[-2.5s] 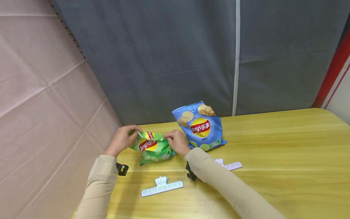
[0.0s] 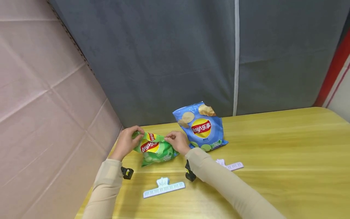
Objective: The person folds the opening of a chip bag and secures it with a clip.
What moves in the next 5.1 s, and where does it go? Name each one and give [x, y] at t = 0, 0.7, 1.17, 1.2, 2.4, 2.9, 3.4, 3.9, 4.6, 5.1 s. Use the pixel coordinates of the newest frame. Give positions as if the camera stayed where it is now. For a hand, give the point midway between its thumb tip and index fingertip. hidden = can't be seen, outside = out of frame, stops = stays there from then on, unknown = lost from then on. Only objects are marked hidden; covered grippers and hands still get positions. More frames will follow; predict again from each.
right hand: [164, 139] [165, 140] [165, 140] [165, 140] [166, 141] [167, 141] [168, 145] [165, 157] [165, 178] [164, 185]

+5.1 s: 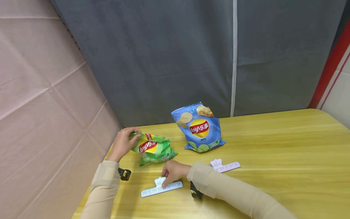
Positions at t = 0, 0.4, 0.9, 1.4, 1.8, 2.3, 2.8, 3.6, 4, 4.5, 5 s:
light blue bag clip: [161, 188] [162, 188] [162, 188] [164, 185] [163, 185] [160, 176] [161, 166] [162, 154] [165, 149] [164, 146] [164, 139]
right hand: [162, 184] [162, 186] [163, 186] [163, 180] [161, 179] [162, 171] [164, 164] [168, 154] [170, 149] [170, 146] [171, 141]

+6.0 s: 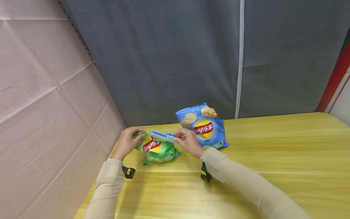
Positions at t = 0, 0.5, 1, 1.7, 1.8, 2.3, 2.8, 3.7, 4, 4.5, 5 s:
light blue bag clip: [165, 136] [164, 136] [162, 136] [161, 136] [161, 136] [160, 136] [159, 136] [158, 136] stops
left hand: [144, 134] [144, 134] [144, 134] [143, 135] [142, 134] [140, 134] [140, 135] [139, 135] stops
right hand: [173, 138] [172, 138] [169, 137] [169, 137] [169, 137] [168, 137] [167, 136] [166, 136] [165, 136] stops

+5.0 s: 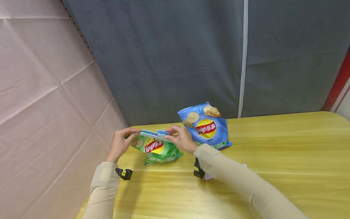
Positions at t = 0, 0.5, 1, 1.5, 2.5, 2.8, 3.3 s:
left hand: [138, 133] [138, 133] [139, 132] [140, 130] [144, 127] [149, 124] [159, 123]
right hand: [165, 136] [165, 135] [165, 134] [169, 134] [171, 140] [174, 141] [189, 138]

